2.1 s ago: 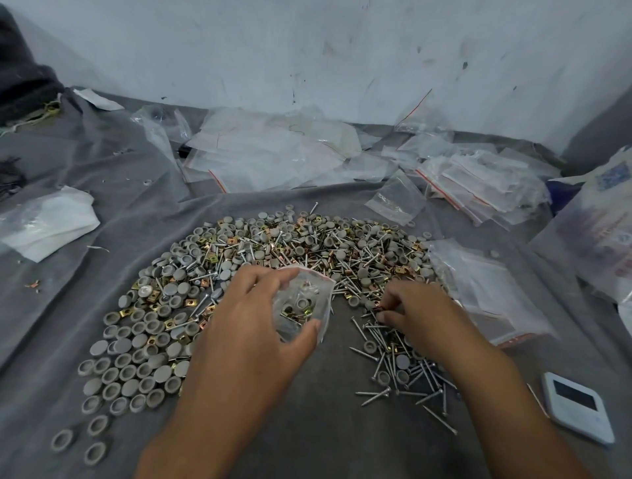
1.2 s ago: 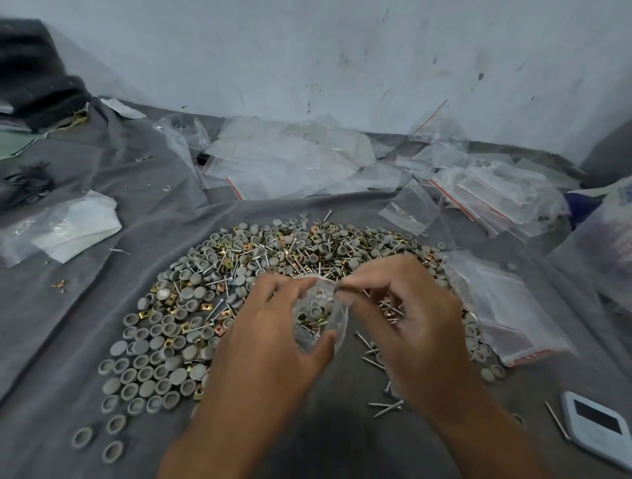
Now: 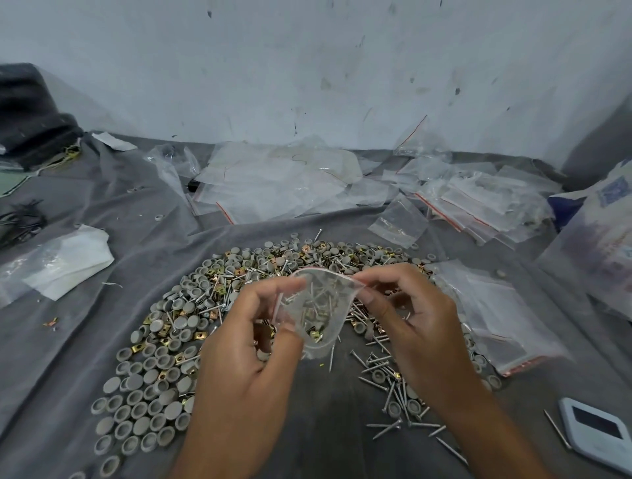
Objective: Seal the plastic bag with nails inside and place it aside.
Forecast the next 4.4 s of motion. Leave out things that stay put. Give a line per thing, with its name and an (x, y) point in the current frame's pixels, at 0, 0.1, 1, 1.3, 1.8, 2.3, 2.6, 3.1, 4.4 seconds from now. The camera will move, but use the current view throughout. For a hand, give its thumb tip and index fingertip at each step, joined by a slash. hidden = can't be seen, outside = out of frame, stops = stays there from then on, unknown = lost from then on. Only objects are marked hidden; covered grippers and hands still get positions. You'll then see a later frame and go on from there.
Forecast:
clear zip bag with red seal: (318, 309) (321, 308) (318, 322) (309, 330) (310, 331) (314, 342) (319, 349) (329, 356) (337, 356)
left hand: (297, 320)/(306, 281) (302, 330)/(293, 278) (274, 303)/(276, 281) (280, 301)/(274, 285) (287, 301)/(276, 285) (320, 311)/(279, 299) (328, 324)/(288, 295) (338, 330)/(289, 296) (310, 339)/(309, 268)
right hand: (360, 283)/(355, 274) (373, 276)/(366, 268) (377, 285)/(365, 281) (361, 292)/(351, 288) (362, 293)/(351, 295) (349, 303)/(341, 295) (348, 304)/(341, 304) (338, 316)/(359, 298) (379, 317)/(371, 283)

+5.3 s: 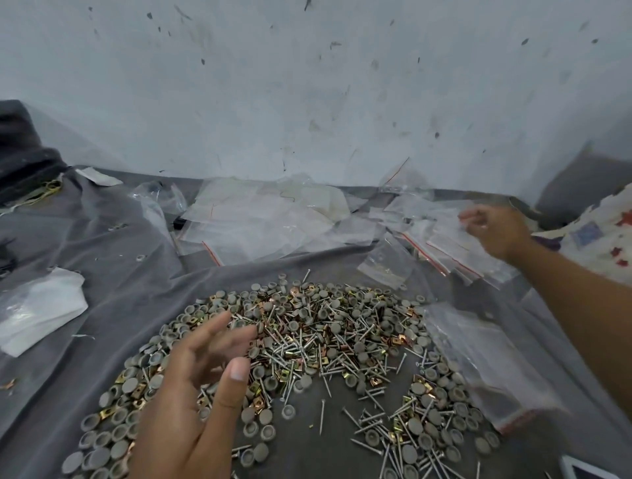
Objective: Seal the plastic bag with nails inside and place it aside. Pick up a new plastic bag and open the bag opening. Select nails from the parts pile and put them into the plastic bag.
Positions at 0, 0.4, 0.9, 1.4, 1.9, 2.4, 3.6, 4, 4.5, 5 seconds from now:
clear zip bag with red seal: (491, 365) (482, 361) (467, 427) (266, 413) (293, 390) (289, 398) (285, 380) (275, 384) (272, 403) (283, 413)
gray plastic cap: hidden hidden hidden hidden hidden hidden hidden hidden (391, 328) (332, 350)
left hand: (233, 375)/(228, 313) (227, 371)/(231, 317) (295, 381)/(300, 353) (254, 365)/(272, 370) (313, 400)/(307, 397) (320, 408)/(329, 374) (277, 398)/(299, 378) (292, 394)/(309, 375) (318, 412)/(319, 365) (303, 406)/(317, 371)
right hand: (464, 225)/(460, 221) (489, 399)/(491, 352) (436, 362)/(429, 353) (381, 365)/(358, 340) (288, 410)/(299, 398) (313, 385)/(313, 391) (308, 398)/(304, 383) (389, 323)/(384, 306) (389, 328)/(388, 323) (328, 369)/(330, 353)

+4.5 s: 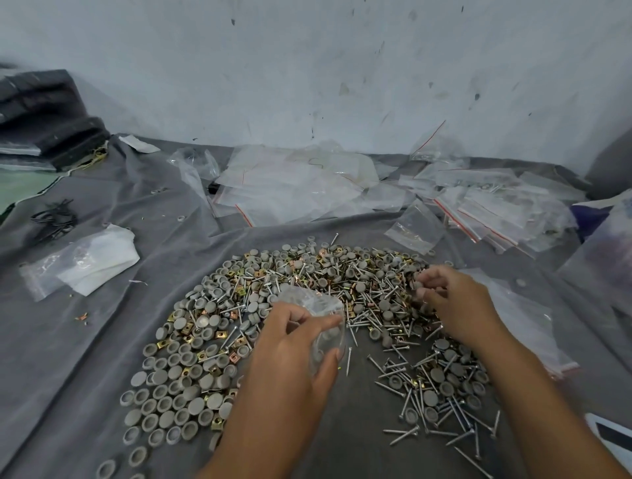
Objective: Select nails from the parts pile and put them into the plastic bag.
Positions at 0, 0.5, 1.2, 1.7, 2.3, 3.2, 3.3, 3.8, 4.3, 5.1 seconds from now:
clear zip bag with red seal: (314, 314) (318, 325) (318, 329) (319, 330) (329, 334) (324, 333) stops
gray plastic cap: (418, 286) (363, 289) hidden hidden hidden hidden hidden hidden hidden hidden
gray plastic cap: hidden hidden hidden (418, 305) (405, 297) hidden hidden hidden hidden hidden
gray plastic cap: hidden hidden hidden hidden hidden hidden (434, 381) (399, 312) hidden hidden
left hand: (347, 348)/(349, 309) (333, 343)/(347, 313) (339, 345)/(337, 305) (343, 348)/(342, 302) (351, 352)/(350, 308) stops
right hand: (415, 287)/(415, 282) (360, 304)/(361, 293) (364, 302)/(367, 299) (419, 320)/(408, 293) (399, 297)/(402, 289) (429, 416)/(432, 379) (428, 411)/(423, 374) (394, 314)/(392, 310) (348, 327)/(348, 313) (396, 368)/(397, 367)

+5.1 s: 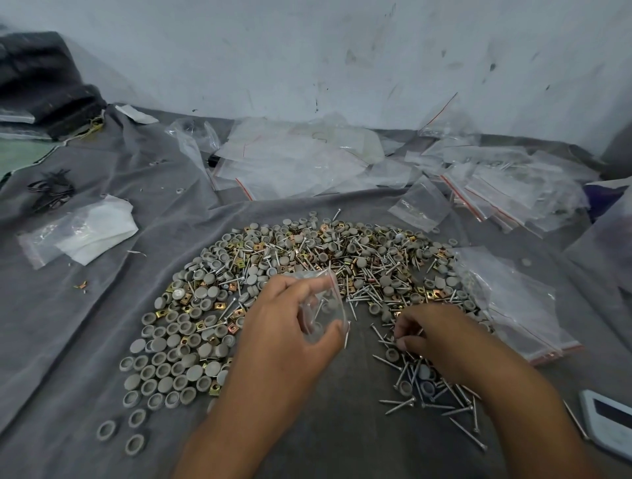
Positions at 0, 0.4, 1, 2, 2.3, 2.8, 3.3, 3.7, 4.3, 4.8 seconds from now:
silver nail: (395, 336) (383, 291) (332, 290) hidden hidden hidden hidden hidden hidden hidden
small bunch of silver nails: hidden hidden hidden (386, 343) (388, 328) (367, 269) (329, 298) hidden hidden hidden
silver nail: hidden hidden hidden (368, 352) (368, 352) (368, 352) (368, 352) (368, 352) (368, 318) (319, 303)
right hand: (395, 341)/(395, 341) (383, 296)/(371, 291) (335, 299)/(335, 280) (384, 346)/(384, 344) (379, 330)/(385, 331) (362, 271)/(362, 265) (322, 305)/(327, 290) (348, 281)/(355, 267) (366, 314)/(367, 325) (325, 307)/(329, 293)

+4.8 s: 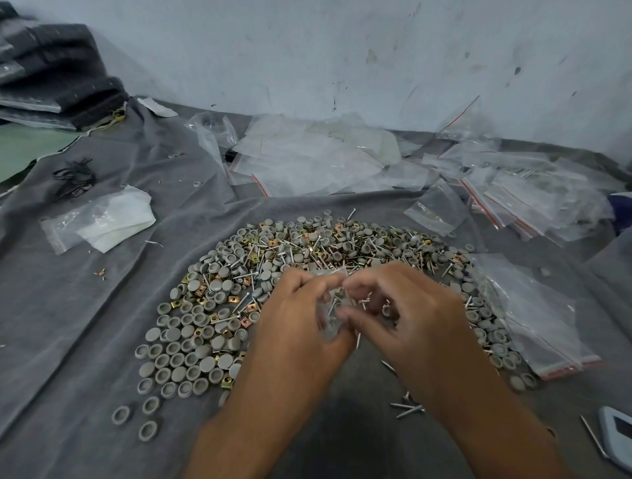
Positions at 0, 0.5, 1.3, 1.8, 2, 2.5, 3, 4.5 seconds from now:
clear zip bag with red seal: (334, 306) (305, 287) (303, 287) (315, 296) (317, 297) (327, 301) (322, 297) (309, 292)
small brass clip: hidden hidden (340, 285) (330, 276) (328, 295) hidden hidden hidden
left hand: (359, 318)/(356, 273) (331, 303)/(320, 255) (329, 301)/(320, 254) (345, 303)/(336, 259) (351, 301)/(345, 256) (348, 312)/(347, 268) (349, 309)/(342, 260) (337, 302)/(324, 251)
right hand: (342, 306)/(347, 292) (337, 275)/(330, 273) (343, 286)/(338, 282) (334, 284)/(328, 272) (333, 300)/(328, 286) (346, 290)/(360, 272) (368, 287)/(365, 278) (365, 281)/(352, 269)

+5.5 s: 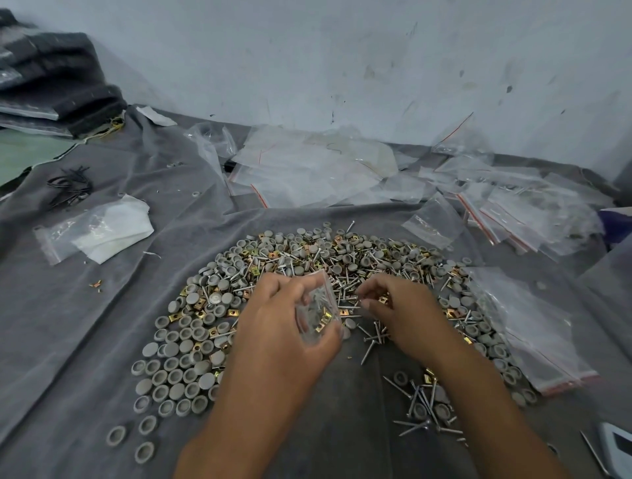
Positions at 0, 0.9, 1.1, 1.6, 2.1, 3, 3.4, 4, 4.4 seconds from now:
small brass clip: hidden hidden hidden hidden (354, 308) (348, 266) (346, 301) hidden hidden
right hand: (362, 300)/(356, 292) (386, 284)/(382, 277) (358, 302)/(354, 285) (372, 313)/(363, 303) (350, 311)/(349, 305) (341, 271)/(347, 264) (336, 306)/(343, 296) (335, 315)/(332, 301) (315, 319)/(323, 306)

